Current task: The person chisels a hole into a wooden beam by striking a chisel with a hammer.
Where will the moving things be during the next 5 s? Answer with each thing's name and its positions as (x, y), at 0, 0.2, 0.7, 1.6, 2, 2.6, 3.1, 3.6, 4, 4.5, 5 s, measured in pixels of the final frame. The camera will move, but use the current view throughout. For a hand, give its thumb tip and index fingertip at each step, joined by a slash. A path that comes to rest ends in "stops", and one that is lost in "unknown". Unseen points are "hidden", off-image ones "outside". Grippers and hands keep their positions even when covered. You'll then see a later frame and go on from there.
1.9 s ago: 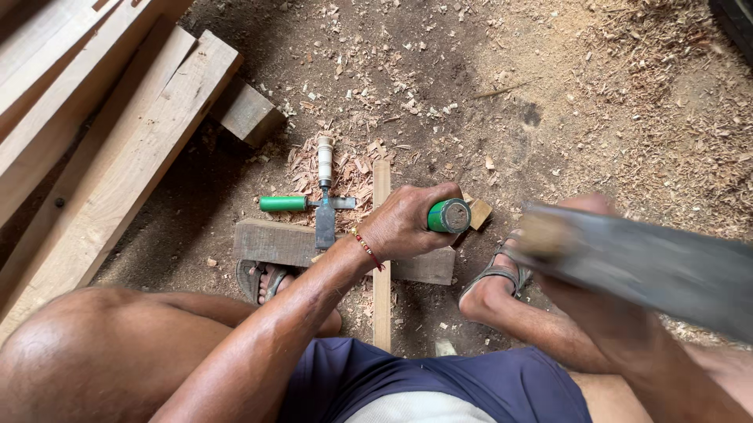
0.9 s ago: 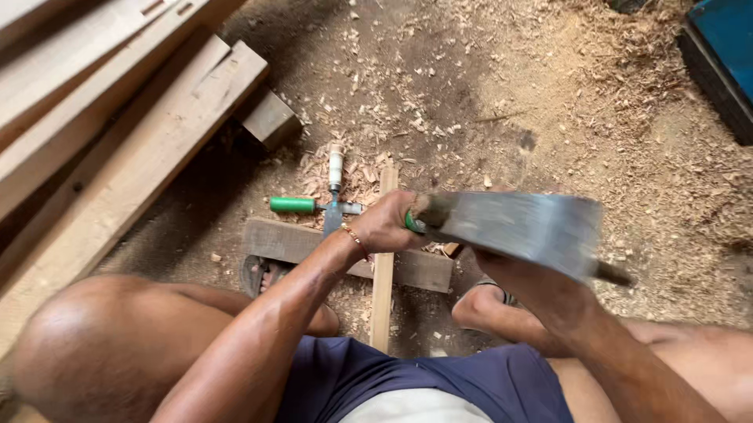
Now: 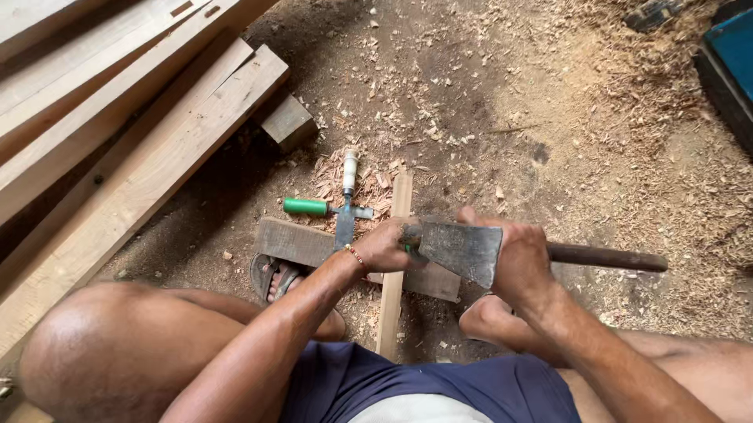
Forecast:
green-handled mortise chisel: (407, 243) (412, 230) (392, 166) (359, 192) (363, 193) (363, 192) (364, 193) (360, 193) (365, 203) (367, 212) (371, 220)
adze-style hammer with wooden handle: (482, 253) (499, 262) (508, 282) (510, 256) (508, 257) (508, 258) (505, 258) (507, 233) (402, 171) (406, 174) (429, 183)
left hand: (424, 264)/(417, 249) (437, 251)/(429, 234) (431, 161)/(412, 167) (376, 199)/(366, 185) (379, 204)/(369, 189) (379, 206)/(370, 190) (379, 206)/(371, 190) (379, 209)/(371, 195) (385, 213)/(378, 199) (396, 217)/(390, 193) (399, 223)/(389, 199)
right hand: (459, 233)/(454, 225) (468, 283)/(466, 258) (444, 284)/(451, 282) (445, 258)/(458, 264) (445, 260)/(458, 268) (442, 263)/(458, 270) (438, 265)/(456, 271) (436, 242)/(446, 243) (420, 172)/(411, 164) (436, 182)/(427, 171) (431, 194)/(421, 182)

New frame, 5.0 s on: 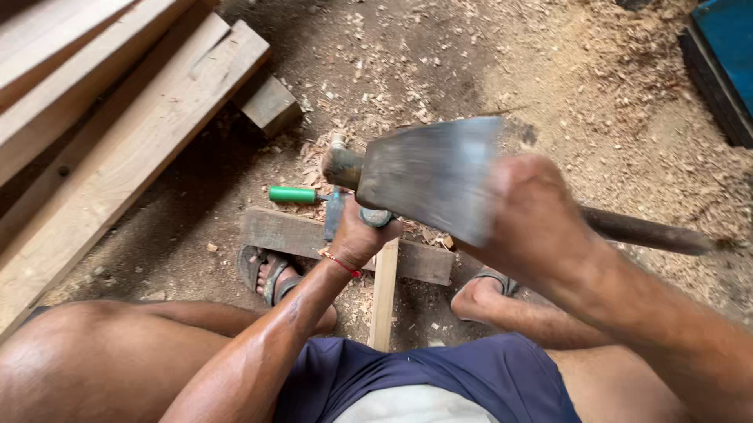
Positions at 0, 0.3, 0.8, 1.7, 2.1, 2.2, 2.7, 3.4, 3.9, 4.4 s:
green-handled mortise chisel: (375, 217) (390, 223) (395, 221) (412, 215) (413, 130) (422, 128) (399, 225) (391, 215) (401, 234) (406, 248)
adze-style hammer with wooden handle: (441, 182) (433, 193) (483, 230) (476, 344) (471, 326) (474, 322) (468, 312) stops
left hand: (405, 220)/(394, 195) (414, 229)/(413, 222) (427, 223)/(426, 213) (445, 226)/(428, 213) (435, 158)/(435, 119) (429, 162)/(440, 112) (415, 237)/(416, 225) (408, 237)/(406, 224) (417, 256)/(414, 241) (427, 276)/(420, 256)
right hand: (444, 193)/(434, 181) (465, 212)/(464, 207) (476, 265)/(463, 235) (418, 343)/(427, 327) (413, 325)/(425, 311) (415, 321)/(429, 308) (418, 309)/(423, 295) stops

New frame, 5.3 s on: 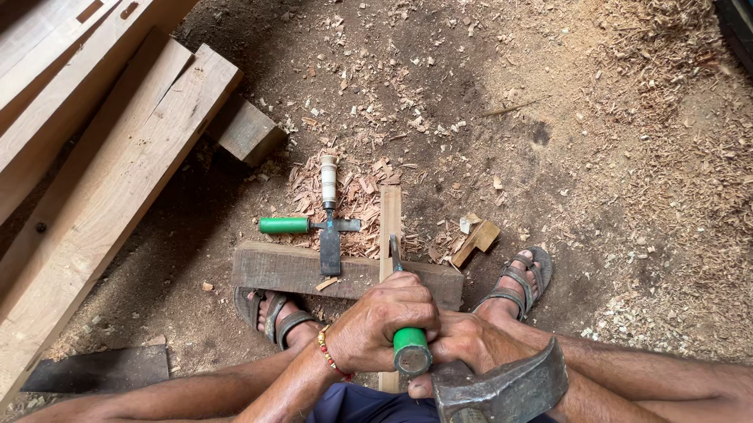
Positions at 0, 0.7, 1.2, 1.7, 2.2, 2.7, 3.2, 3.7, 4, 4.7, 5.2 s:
green-handled mortise chisel: (407, 329) (403, 328) (412, 325) (412, 320) (403, 285) (408, 260) (404, 258) (399, 256) (404, 248) (394, 240) (378, 247)
adze-style hammer with wooden handle: (488, 392) (500, 367) (521, 334) (569, 356) (494, 357) (597, 362) outside outside (520, 275) (736, 387) (454, 262)
left hand: (429, 358)/(425, 335) (436, 363)/(418, 334) (436, 353)/(429, 328) (431, 344)/(429, 320) (420, 321)/(430, 293) (412, 293)/(423, 280) (408, 286)/(422, 272) (406, 284)/(416, 269) (413, 278)/(424, 257) (404, 270)/(415, 255) (398, 269)/(407, 245)
right hand: (424, 401)/(433, 371) (424, 364)/(429, 341) (442, 330)/(452, 321) (472, 315)/(501, 316) (462, 373)/(454, 338) (504, 327)/(521, 321) (527, 335)/(537, 323) (574, 362)/(594, 360) (480, 290)/(484, 279) (528, 311)/(548, 299) (459, 276)/(458, 256)

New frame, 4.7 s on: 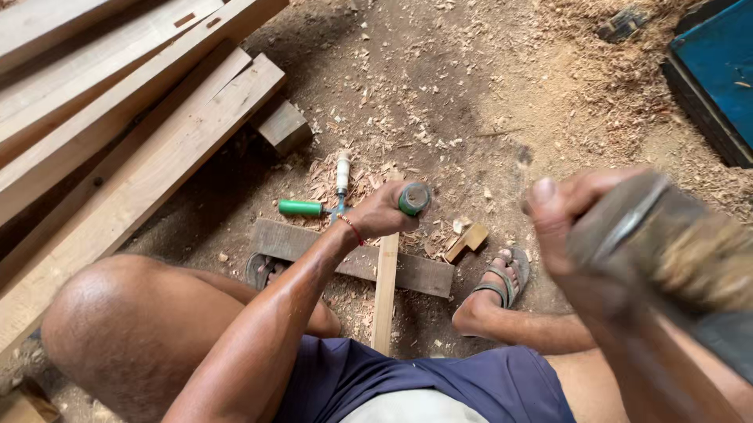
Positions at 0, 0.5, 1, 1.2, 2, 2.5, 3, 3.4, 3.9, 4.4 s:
green-handled mortise chisel: (411, 200) (395, 213) (413, 158) (401, 163) (410, 246) (415, 250) (420, 253) (415, 242) (422, 252) (428, 245)
adze-style hammer with wooden handle: (665, 247) (459, 224) (514, 303) (499, 313) (531, 326) (534, 323) (538, 320) (541, 311) (531, 259) (540, 245)
left hand: (416, 227)/(427, 213) (410, 233)/(420, 214) (448, 178)/(433, 173) (420, 183)/(421, 165) (431, 267)/(425, 248) (432, 272)/(429, 250) (434, 276)/(434, 255) (435, 264)/(430, 244) (436, 274)/(437, 252) (444, 267)/(441, 245)
right hand: (517, 215)/(533, 206) (462, 234)/(463, 220) (441, 292)/(454, 284) (432, 295)/(446, 297) (415, 327)/(431, 319) (416, 321)/(423, 312) (421, 327)/(436, 316) (425, 320)/(438, 310) (457, 296)/(474, 293) (471, 272)/(478, 268)

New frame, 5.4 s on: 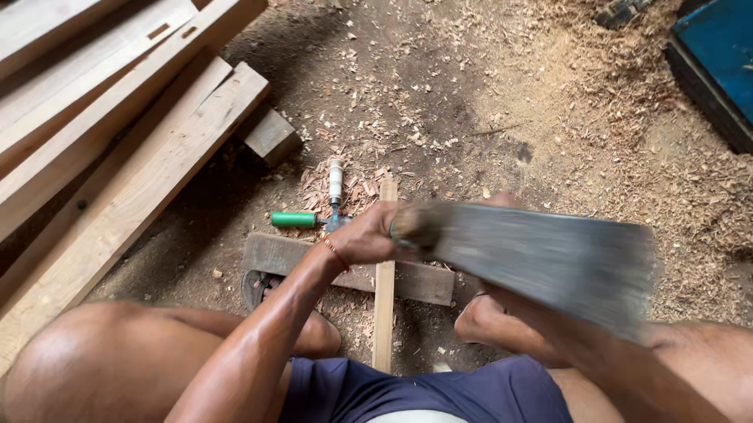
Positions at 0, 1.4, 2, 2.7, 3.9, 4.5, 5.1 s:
green-handled mortise chisel: (395, 231) (397, 221) (393, 219) (395, 223) (372, 229) (402, 270) (405, 269)
adze-style hammer with wooden handle: (524, 256) (491, 245) (554, 289) (482, 223) (472, 332) (526, 344) (527, 321)
left hand: (412, 256)/(423, 238) (409, 247)/(423, 220) (407, 245)/(417, 227) (399, 246)/(412, 227) (397, 245)/(390, 231) (415, 296)/(415, 273) (414, 290)/(414, 269)
right hand: (463, 258)/(483, 232) (455, 245)/(479, 232) (455, 245)/(479, 238) (439, 232)/(462, 230) (429, 335)/(442, 328) (414, 354)/(428, 345) (421, 327)/(434, 317)

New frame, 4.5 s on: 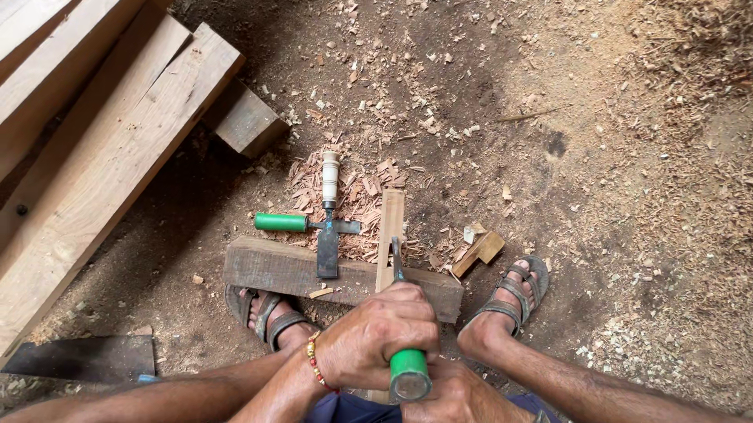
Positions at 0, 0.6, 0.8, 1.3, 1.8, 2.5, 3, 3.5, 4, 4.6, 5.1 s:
green-handled mortise chisel: (407, 350) (410, 350) (412, 350) (414, 349) (416, 351) (417, 341) (416, 343) (417, 343) (413, 344) (423, 342) (412, 327)
adze-style hammer with wooden handle: (541, 418) (547, 407) (546, 404) (546, 405) (546, 405) (541, 402) (444, 402) (573, 356) (568, 379) (518, 394) (510, 404)
left hand: (422, 384)/(423, 358) (421, 378)/(422, 353) (423, 378)/(423, 354) (424, 376)/(427, 353) (423, 374)/(427, 352) (429, 369)/(434, 344) (427, 371)/(431, 347) (428, 369)/(432, 347) (428, 371)/(431, 349) (430, 368)/(438, 346) (426, 367)/(436, 333)
right hand: (417, 415)/(432, 407) (426, 395)/(440, 385) (430, 375)/(445, 365) (431, 358)/(449, 349) (429, 357)/(448, 347) (427, 360)/(446, 346) (413, 403)/(434, 385) (467, 378)/(490, 370) (482, 362)/(491, 355) (501, 381)/(492, 348) (463, 378)/(484, 340)

